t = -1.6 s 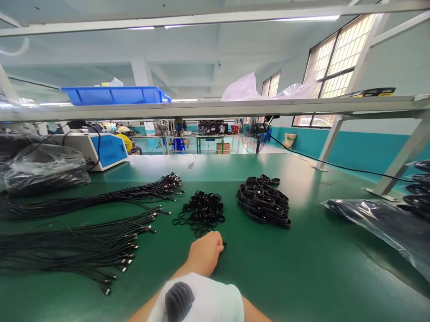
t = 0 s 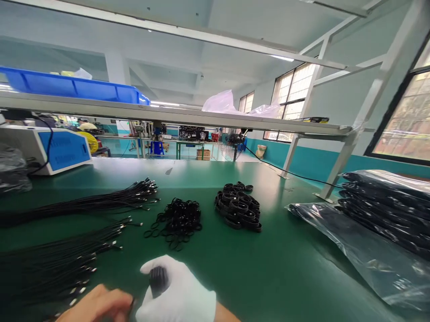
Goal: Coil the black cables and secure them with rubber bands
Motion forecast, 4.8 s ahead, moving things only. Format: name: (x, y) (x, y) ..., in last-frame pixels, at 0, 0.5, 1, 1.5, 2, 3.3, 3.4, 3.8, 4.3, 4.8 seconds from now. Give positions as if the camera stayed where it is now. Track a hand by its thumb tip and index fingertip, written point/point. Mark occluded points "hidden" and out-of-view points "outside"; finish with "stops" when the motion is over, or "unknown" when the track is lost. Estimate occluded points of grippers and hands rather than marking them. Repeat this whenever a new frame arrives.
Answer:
black cable: (159, 281) (154, 307) (154, 296) (148, 321) (158, 299) (140, 305) (139, 307) (138, 317) (136, 318) (138, 303)
right hand: outside/(146, 273) outside/(162, 269) outside/(135, 311) outside/(135, 317) outside/(142, 298) outside/(129, 311) outside/(131, 313) outside/(124, 320) outside outside/(128, 302)

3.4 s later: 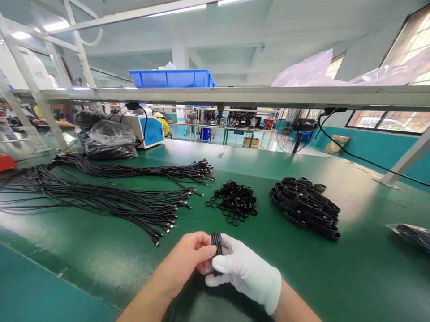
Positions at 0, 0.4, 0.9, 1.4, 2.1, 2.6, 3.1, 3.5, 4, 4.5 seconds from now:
left hand: (221, 248)/(214, 254) (205, 245)/(214, 239) (202, 246)/(214, 244) (202, 237)/(209, 231) (205, 253)/(212, 251) (207, 255)/(210, 265) (206, 270)/(200, 268) (205, 243)/(206, 249) (203, 239)/(218, 234) (208, 237)/(214, 229)
right hand: (213, 263)/(209, 249) (214, 269)/(205, 251) (209, 284)/(200, 254) (212, 267)/(205, 241) (212, 266)/(215, 229) (211, 273)/(209, 241) (214, 267)/(211, 235) (211, 270)/(209, 235) (214, 275)/(202, 246) (221, 245)/(204, 249)

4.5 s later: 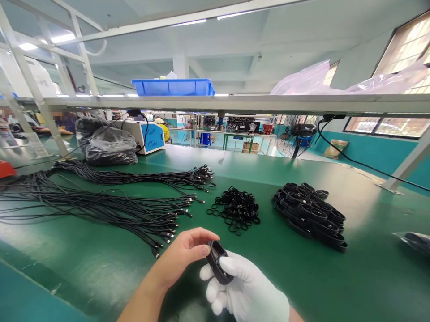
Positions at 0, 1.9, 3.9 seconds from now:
left hand: (212, 250)/(218, 240) (214, 244)/(214, 253) (221, 257)/(225, 273)
right hand: (225, 259)/(207, 263) (326, 182)/(327, 177) (214, 293)/(197, 319)

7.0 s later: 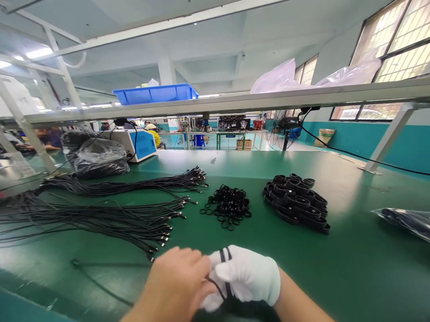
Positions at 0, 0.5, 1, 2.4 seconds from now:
black cable: (226, 277) (230, 261) (223, 257) (208, 295)
left hand: (208, 277)/(206, 283) (196, 260)/(206, 263) unknown
right hand: (220, 270)/(200, 269) (236, 256)/(222, 252) (216, 253)/(204, 244) (198, 306)/(182, 307)

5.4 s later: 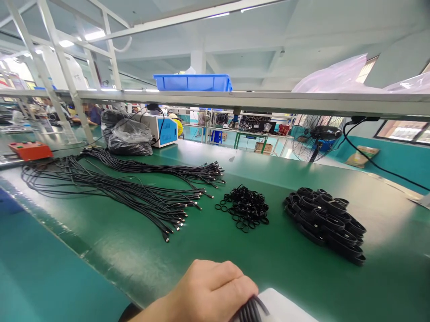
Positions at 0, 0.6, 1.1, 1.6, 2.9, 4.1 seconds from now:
black cable: (250, 311) (238, 304) (236, 275) (234, 268) (232, 260) (240, 253)
left hand: (248, 305)/(259, 300) (225, 282)/(245, 291) (224, 258)/(242, 271) (229, 257)/(231, 254) (220, 252)/(230, 244) (221, 206)/(218, 202)

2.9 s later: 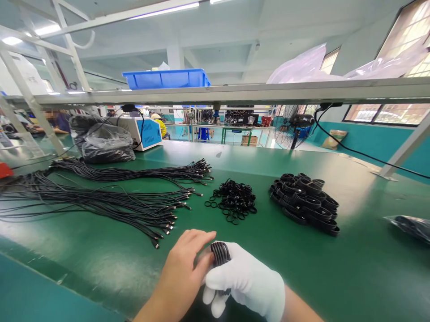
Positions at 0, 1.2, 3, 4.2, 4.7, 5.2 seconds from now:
black cable: (221, 257) (228, 248) (216, 246) (227, 247) (233, 246) (227, 250)
black rubber band: hidden (208, 203) (207, 247) (220, 259) (222, 249) hidden
left hand: (209, 251)/(219, 240) (210, 204)/(208, 200) unknown
right hand: (207, 283)/(202, 282) (216, 252)/(214, 244) (203, 278)/(202, 233) (229, 273)/(218, 246) (232, 277)/(221, 243) (227, 270)/(207, 256)

